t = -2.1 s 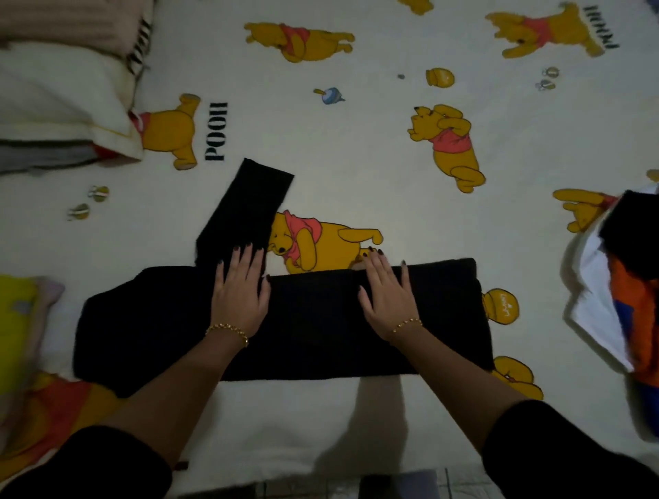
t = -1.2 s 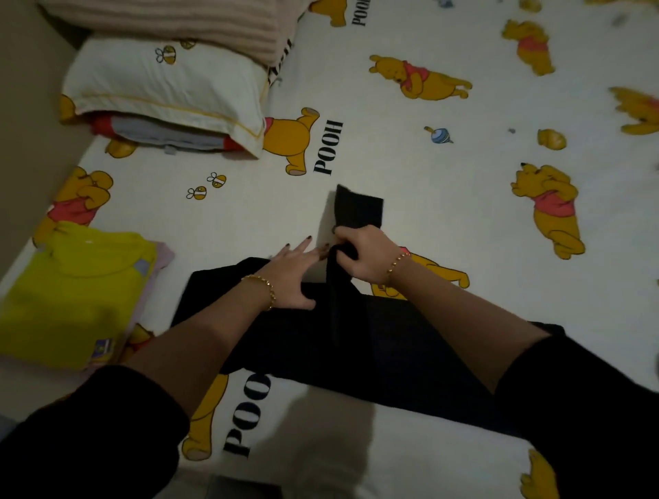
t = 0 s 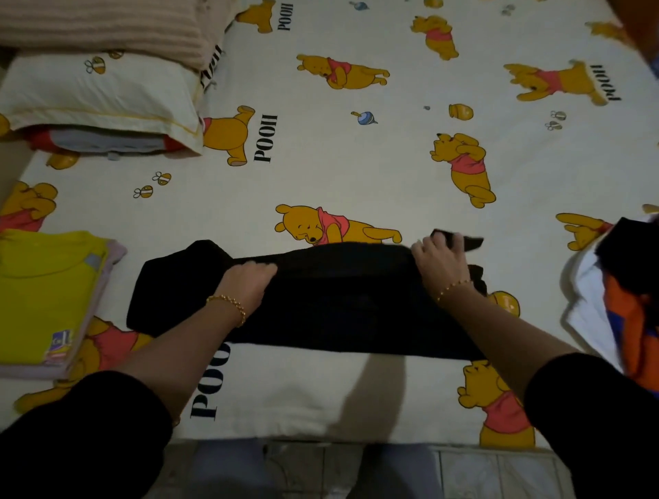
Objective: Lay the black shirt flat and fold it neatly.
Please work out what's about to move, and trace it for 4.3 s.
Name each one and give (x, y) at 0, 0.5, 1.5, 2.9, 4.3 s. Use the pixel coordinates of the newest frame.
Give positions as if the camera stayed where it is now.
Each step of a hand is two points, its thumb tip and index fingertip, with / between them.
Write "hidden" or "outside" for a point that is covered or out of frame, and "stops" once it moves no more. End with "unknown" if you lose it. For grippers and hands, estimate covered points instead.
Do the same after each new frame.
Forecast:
black button-up shirt: (314, 300) (312, 299) (316, 299) (311, 294) (279, 297)
left hand: (260, 282)/(268, 272) (282, 283)/(277, 268) (285, 251)/(289, 244) (340, 300)/(345, 273) (342, 300)/(337, 298)
right hand: (431, 271)/(423, 252) (415, 290)/(416, 272) (445, 274)/(439, 257) (384, 291)/(392, 264) (418, 278)/(409, 271)

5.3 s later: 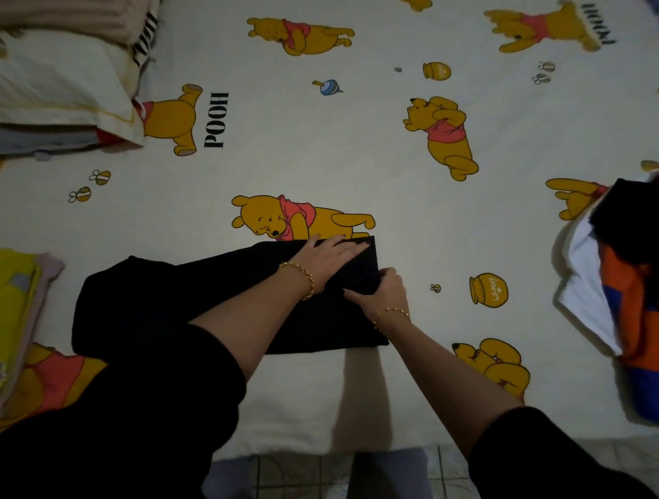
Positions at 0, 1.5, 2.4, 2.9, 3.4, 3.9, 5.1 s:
black button-up shirt: (227, 291) (168, 308) (256, 191) (302, 252) (306, 259) (301, 311) (304, 296)
left hand: (317, 275)/(363, 237) (141, 305)/(148, 303) (199, 216)/(206, 209) (233, 292)/(237, 282) (274, 308)/(269, 305) (256, 304)/(239, 301) (258, 259)/(250, 263)
right hand: (341, 292)/(376, 276) (220, 300)/(261, 296) (267, 173)/(277, 163) (308, 333)/(309, 285) (351, 307)/(358, 297) (346, 300)/(364, 295) (356, 260)/(364, 265)

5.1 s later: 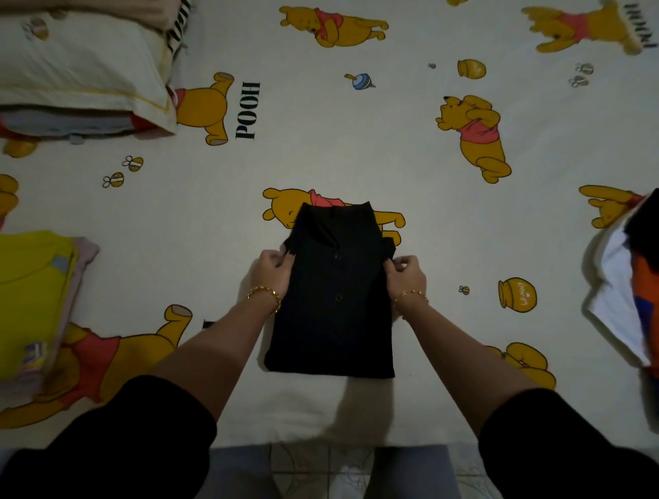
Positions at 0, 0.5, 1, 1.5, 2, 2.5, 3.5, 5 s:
black button-up shirt: (335, 290) (336, 298) (334, 301) (335, 305) (334, 305) (336, 313) (335, 302) (335, 309)
left hand: (292, 252)/(282, 255) (288, 301)/(294, 315) (280, 336)/(282, 355) (273, 361)/(268, 358) (278, 373)/(275, 367) (304, 348)/(295, 315) (307, 235)/(310, 219) (290, 257)/(299, 246)
right hand: (388, 258)/(394, 263) (387, 304)/(387, 307) (392, 335)/(388, 354) (395, 359)/(394, 371) (394, 369)/(394, 372) (372, 350)/(384, 317) (359, 236)/(360, 213) (383, 254)/(373, 253)

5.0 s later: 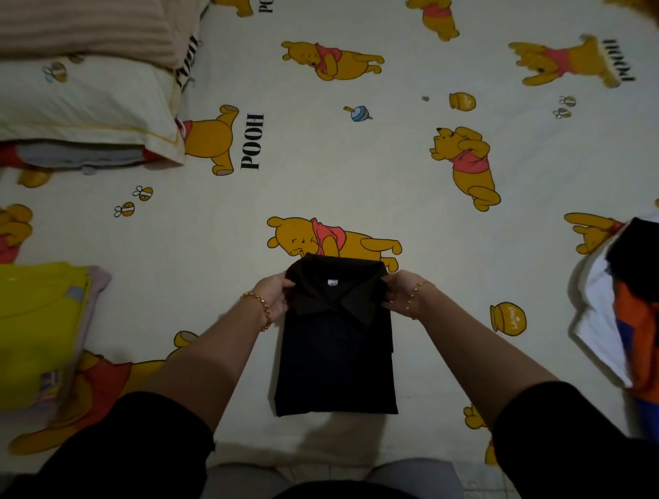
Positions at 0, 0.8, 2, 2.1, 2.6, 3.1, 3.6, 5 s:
black button-up shirt: (337, 335) (336, 330) (341, 336) (341, 338) (343, 345) (338, 337) (181, 335) outside
left hand: (294, 287)/(302, 275) (314, 258)/(292, 252) (287, 361)/(284, 364) (288, 373)/(284, 379) (281, 400)/(281, 397) (307, 327)/(298, 317) (127, 320)/(129, 297) outside
right hand: (382, 283)/(372, 282) (363, 258)/(384, 250) (392, 354)/(396, 356) (393, 365)/(396, 369) (402, 392)/(399, 394) (370, 325)/(376, 324) (219, 327)/(238, 309) (49, 350)/(77, 349)

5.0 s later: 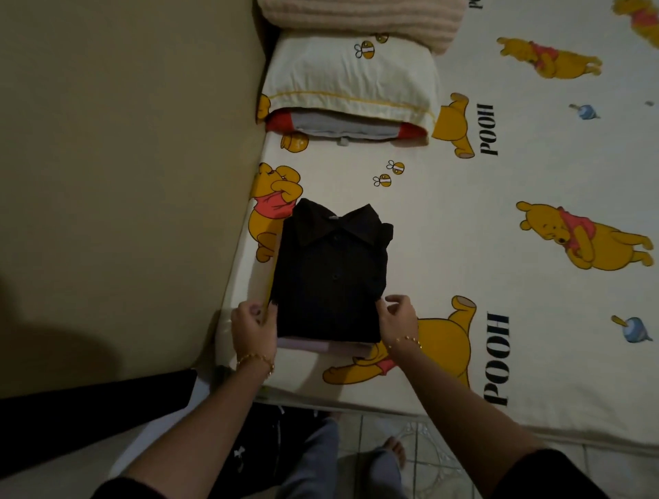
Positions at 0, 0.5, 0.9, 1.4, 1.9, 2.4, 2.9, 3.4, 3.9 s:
left hand: (274, 303)/(263, 306) (275, 329)/(269, 326) (267, 330)/(272, 330) (261, 325)/(250, 331) (282, 335)/(273, 339) (280, 324)/(273, 317) (277, 299)/(268, 276) (307, 275)/(295, 249) (302, 267)/(291, 245)
right hand: (376, 295)/(385, 299) (376, 327)/(376, 331) (383, 339)/(380, 338) (377, 331)/(378, 334) (376, 332)/(376, 337) (376, 331)/(377, 344) (373, 313)/(386, 293) (348, 276)/(374, 251) (356, 272)/(373, 248)

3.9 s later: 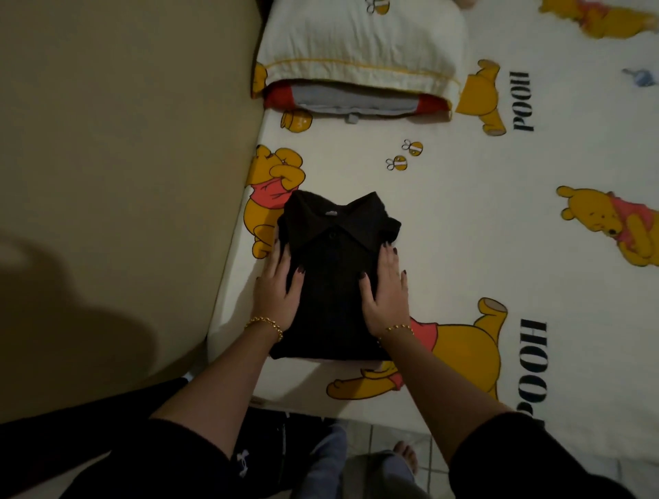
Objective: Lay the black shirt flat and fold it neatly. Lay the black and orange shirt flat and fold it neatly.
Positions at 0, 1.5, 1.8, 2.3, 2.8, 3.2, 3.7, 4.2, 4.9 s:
left hand: (301, 266)/(289, 241) outside outside outside outside unknown
right hand: (364, 272)/(383, 243) outside outside outside outside unknown

